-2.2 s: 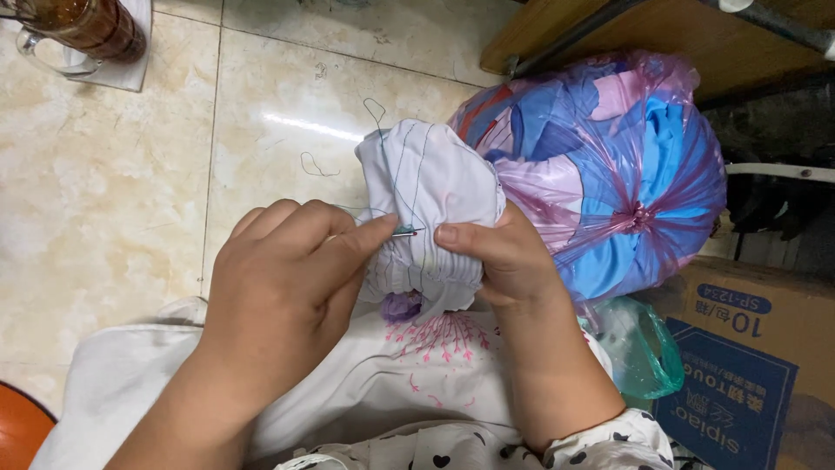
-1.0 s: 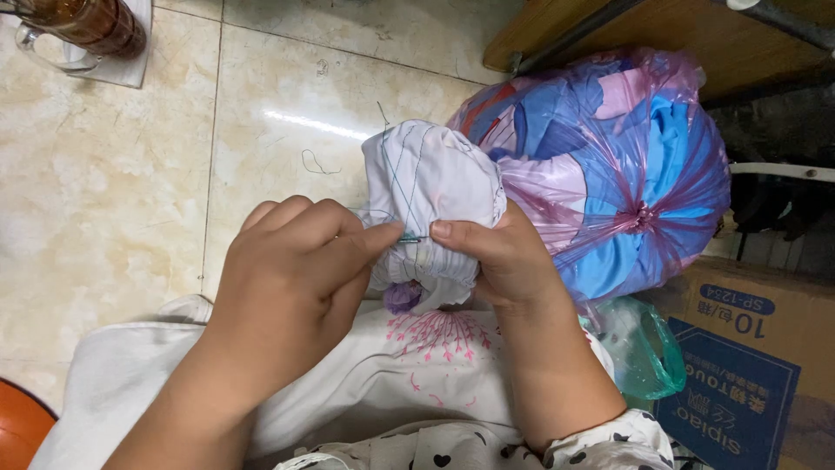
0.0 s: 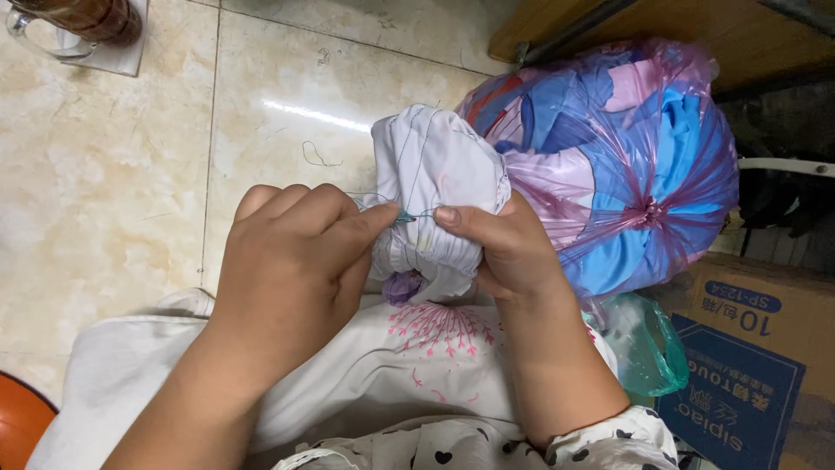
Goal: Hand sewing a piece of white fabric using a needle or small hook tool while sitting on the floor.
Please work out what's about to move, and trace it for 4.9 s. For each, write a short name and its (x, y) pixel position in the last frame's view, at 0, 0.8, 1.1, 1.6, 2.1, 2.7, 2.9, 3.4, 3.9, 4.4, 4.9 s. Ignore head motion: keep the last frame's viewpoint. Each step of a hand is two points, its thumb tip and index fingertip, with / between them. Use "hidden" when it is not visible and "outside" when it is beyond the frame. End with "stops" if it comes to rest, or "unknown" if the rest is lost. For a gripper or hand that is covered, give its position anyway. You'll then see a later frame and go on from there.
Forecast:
small white-handled hook tool: (401, 219) (330, 258) (393, 219) (397, 222) (383, 228) (396, 218) (402, 227) (394, 223) stops
left hand: (363, 232)/(396, 209) (341, 257)/(363, 247) (354, 229)/(389, 212) (358, 231)/(393, 215) (353, 237)/(383, 223) (360, 227)/(391, 211) (362, 231)/(400, 217) (360, 232)/(393, 220) (364, 227)/(396, 215) stops
right hand: (436, 216)/(421, 154) (425, 213)/(418, 168) (434, 214)/(417, 168) (434, 215)/(419, 173) (436, 203)/(417, 169) (435, 207)/(420, 176) (433, 208)/(416, 180) (438, 199)/(418, 169) (437, 203)/(420, 175) stops

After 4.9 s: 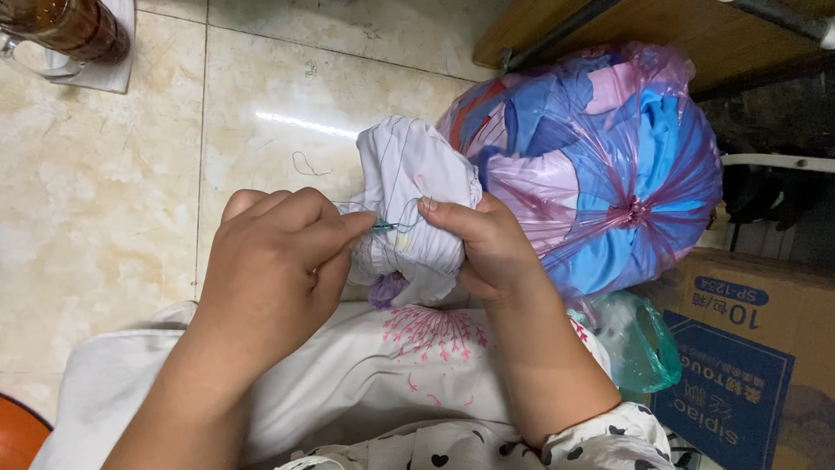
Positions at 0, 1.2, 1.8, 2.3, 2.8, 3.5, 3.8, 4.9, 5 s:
white gathered fabric: (412, 205) (402, 232) (412, 216) (436, 208) (435, 208) (434, 209) (434, 208) (422, 206) (428, 204)
small white-handled hook tool: (380, 227) (340, 233) (316, 215) (370, 228) (395, 229) (395, 229) (393, 226) (338, 226) (374, 227)
left hand: (348, 236)/(378, 221) (379, 237)/(365, 253) (335, 224)/(337, 172) (357, 241)/(373, 214) (350, 245)/(385, 226) (358, 244)/(386, 223) (357, 247)/(384, 221) (325, 238)/(341, 215) (346, 241)/(369, 222)
right hand: (422, 211)/(406, 185) (405, 251)/(387, 220) (429, 240)/(409, 182) (446, 228)/(426, 179) (454, 222)/(427, 178) (447, 224)/(427, 178) (445, 223)/(425, 180) (431, 219)/(418, 173) (437, 216)/(421, 172)

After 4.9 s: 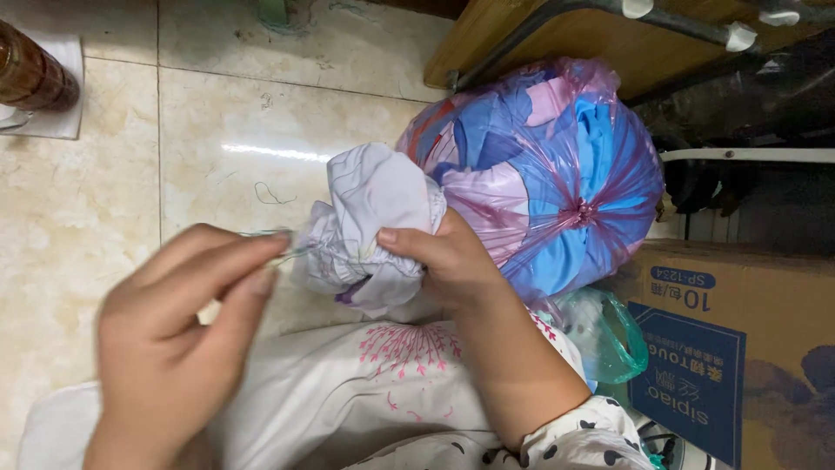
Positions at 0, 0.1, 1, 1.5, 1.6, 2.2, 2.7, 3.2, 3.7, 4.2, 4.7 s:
small white-handled hook tool: (283, 256) (320, 253) (346, 248) (340, 246) (341, 247) (301, 261) (338, 244) (337, 269) (266, 310) (345, 248) (343, 245)
left hand: (271, 268)/(285, 245) (293, 269)/(313, 249) (307, 263)/(333, 245) (300, 262)/(328, 243) (301, 263)/(329, 244) (282, 270)/(296, 247) (303, 258)/(329, 240) (327, 274)/(346, 259) (252, 322)/(274, 308) (315, 260)/(337, 250) (313, 258)/(335, 244)
right hand: (382, 239)/(368, 196) (387, 236)/(371, 194) (401, 235)/(375, 199) (395, 236)/(375, 197) (394, 237)/(373, 198) (384, 230)/(370, 200) (385, 232)/(370, 202) (381, 233)/(366, 203) (375, 229)/(365, 195) (394, 227)/(376, 201) (392, 229)/(374, 200)

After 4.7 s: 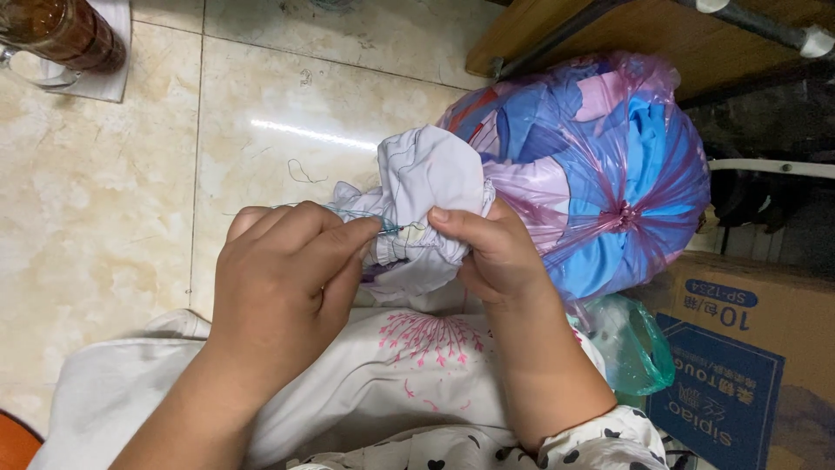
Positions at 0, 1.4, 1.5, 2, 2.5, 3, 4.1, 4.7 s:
white gathered fabric: (419, 210) (402, 215) (405, 215) (424, 201) (424, 206) (422, 207) (420, 211) (406, 211)
small white-handled hook tool: (386, 231) (337, 336) (276, 305) (383, 243) (391, 233) (391, 232) (395, 242) (268, 269)
left hand: (355, 241)/(379, 229) (324, 332)/(339, 328) (286, 311)/(307, 293) (358, 248)/(381, 235) (354, 239)/(380, 231) (355, 240)/(381, 230) (369, 247)/(392, 238) (280, 285)/(297, 263)
right hand: (433, 219)/(415, 187) (405, 225)/(396, 192) (406, 222)/(399, 189) (439, 209)/(422, 174) (443, 211)/(420, 176) (437, 215)/(417, 181) (431, 218)/(413, 187) (419, 212)/(409, 185)

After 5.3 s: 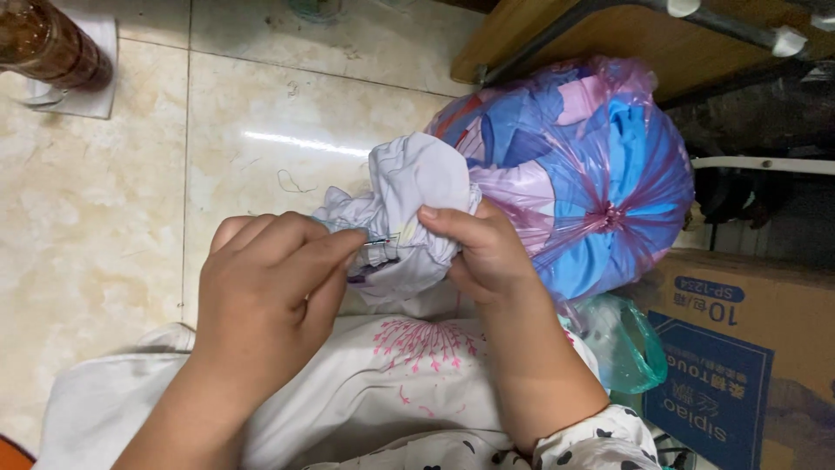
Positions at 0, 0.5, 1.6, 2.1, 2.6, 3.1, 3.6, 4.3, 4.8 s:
small white-handled hook tool: (374, 242) (374, 240) (378, 246) (313, 228) (373, 239) stops
left hand: (336, 250)/(362, 243) (346, 247)/(364, 238) (354, 253)/(371, 242) (309, 240)/(318, 223) (342, 250)/(365, 238) (352, 248)/(368, 238) stops

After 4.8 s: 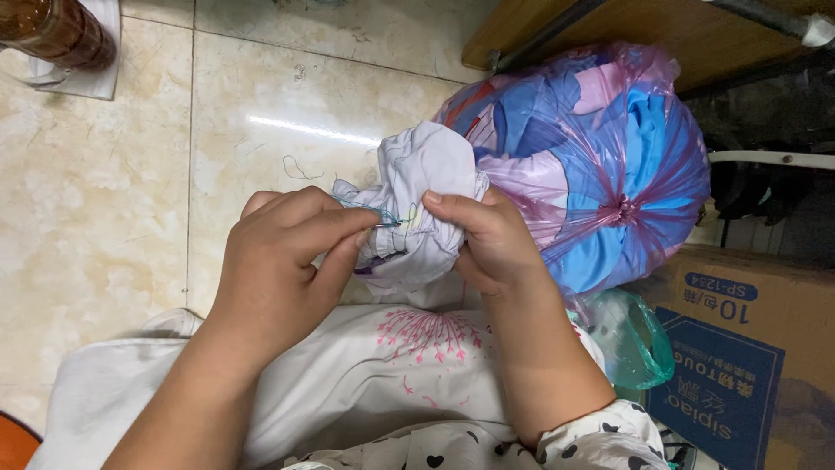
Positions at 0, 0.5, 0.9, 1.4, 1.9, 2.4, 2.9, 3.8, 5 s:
white gathered fabric: (417, 204) (418, 204) (417, 206) (406, 214) (398, 213) (421, 199) (421, 198) (413, 206) (421, 197)
small white-handled hook tool: (384, 225) (384, 226) (388, 230) (384, 223) (205, 234) (390, 241) (385, 235) (401, 237) (391, 248)
left hand: (362, 233)/(379, 221) (362, 232)/(377, 223) (366, 237)/(383, 226) (373, 241)/(390, 233) (234, 254)/(231, 225) (357, 248)/(381, 240) (352, 240)/(373, 234) (373, 246)/(392, 237) (365, 250)/(382, 243)
right hand: (426, 203)/(410, 177) (426, 203)/(411, 178) (424, 205)/(410, 179) (409, 217)/(396, 196) (400, 215)/(392, 184) (432, 208)/(418, 171) (433, 208)/(419, 169) (421, 210)/(407, 178) (437, 201)/(423, 161)

